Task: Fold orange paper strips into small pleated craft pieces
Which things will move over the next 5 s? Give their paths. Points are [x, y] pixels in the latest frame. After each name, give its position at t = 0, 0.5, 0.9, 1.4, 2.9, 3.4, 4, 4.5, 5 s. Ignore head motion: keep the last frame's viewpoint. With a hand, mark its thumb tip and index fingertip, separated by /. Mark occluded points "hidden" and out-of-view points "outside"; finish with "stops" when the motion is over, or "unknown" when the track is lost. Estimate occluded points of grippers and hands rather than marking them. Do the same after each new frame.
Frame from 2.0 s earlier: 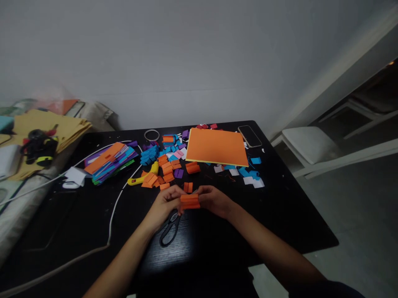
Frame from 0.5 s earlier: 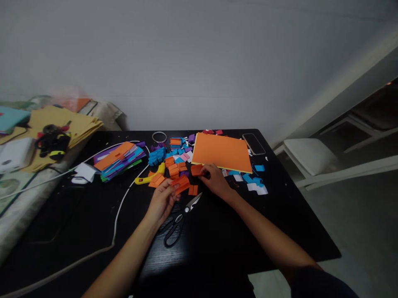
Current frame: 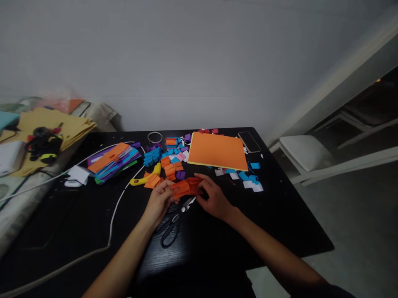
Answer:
pleated orange paper piece: [180, 190] [182, 193] [184, 194] [184, 196] [186, 197] [186, 200] stops
pleated orange paper piece: [194, 185] [194, 188] [193, 194] [189, 199] stops
left hand: [180, 189]/[175, 188] [183, 194]/[178, 192] [184, 195]/[179, 192] [184, 195]/[180, 187] [191, 199]/[190, 185] [190, 200]/[189, 185] [189, 202]/[190, 192] [191, 203]/[191, 194] [193, 203]/[189, 201]
right hand: [198, 194]/[197, 193] [198, 197]/[195, 196] [192, 204]/[188, 188] [193, 196]/[192, 179] [190, 203]/[193, 197] [190, 202]/[193, 201] [194, 197]/[191, 197] [194, 197]/[195, 198] [193, 200]/[193, 200]

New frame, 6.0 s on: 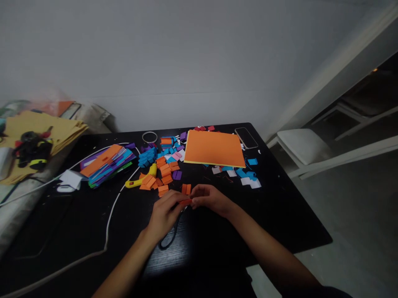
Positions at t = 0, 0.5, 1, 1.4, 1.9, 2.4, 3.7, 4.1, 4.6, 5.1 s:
pleated orange paper piece: [185, 202] [186, 203] [185, 202] [186, 201] [184, 196] [187, 197] [191, 198] stops
left hand: [186, 202]/[190, 200] [186, 203]/[190, 202] [187, 202]/[190, 201] [187, 202]/[191, 198] [184, 198]/[185, 195] [190, 201]/[188, 195] [193, 207]/[190, 187] [192, 207]/[190, 187] [192, 207]/[191, 190] [192, 207]/[192, 191]
right hand: [191, 203]/[191, 196] [190, 204]/[190, 196] [190, 203]/[192, 195] [190, 201]/[193, 195] [191, 197]/[191, 193] [189, 199]/[190, 194] [187, 205]/[183, 194] [193, 202]/[184, 192] [193, 201]/[187, 192] [191, 199]/[188, 189]

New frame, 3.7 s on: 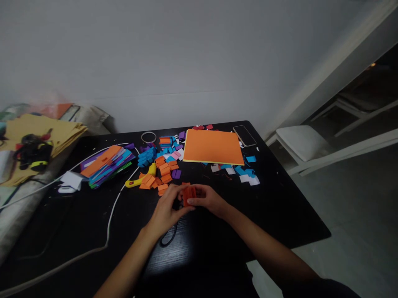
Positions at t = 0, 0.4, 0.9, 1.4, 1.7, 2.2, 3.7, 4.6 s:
pleated orange paper piece: [189, 196] [190, 196] [190, 197] [190, 197] [190, 198] [188, 197] [190, 170] [190, 170]
pleated orange paper piece: [190, 196] [191, 196] [192, 196] [192, 197] [192, 198] [190, 197] [190, 170] [190, 170]
left hand: [192, 205]/[189, 185] [192, 205]/[189, 185] [192, 205]/[191, 188] [192, 205]/[191, 189] [191, 205]/[191, 189] [188, 203]/[185, 186] [185, 197]/[181, 178] [186, 198]/[182, 180]
right hand: [186, 203]/[182, 193] [192, 200]/[184, 190] [193, 199]/[186, 190] [190, 197]/[188, 187] [189, 198]/[186, 186] [189, 199]/[186, 187] [192, 171]/[191, 170] [191, 168]/[189, 163]

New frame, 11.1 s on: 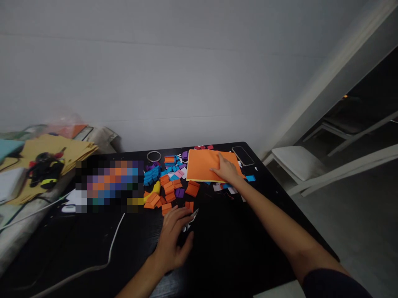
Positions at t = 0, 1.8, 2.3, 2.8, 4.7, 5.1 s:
large orange paper sheets: [213, 166] [229, 150] [195, 173] [184, 185] hidden [178, 208]
left hand: [188, 230]/[194, 219] [181, 216]/[186, 211] [165, 163]/[165, 161] [168, 171]/[157, 168] unknown
right hand: [211, 168]/[219, 154] [225, 160]/[221, 157] unknown

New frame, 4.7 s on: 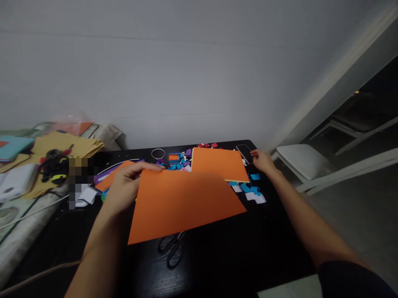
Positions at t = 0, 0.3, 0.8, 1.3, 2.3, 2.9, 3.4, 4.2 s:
large orange paper sheets: hidden [184, 204] [187, 231] [193, 181] [211, 184] [212, 185] [213, 185] [215, 186]
right hand: [247, 153]/[249, 154] [243, 156]/[240, 152] [189, 214]/[176, 183] [201, 170]/[200, 162] [216, 158]/[220, 148] [217, 157]/[221, 148] [218, 157]/[223, 150] [221, 158]/[225, 148]

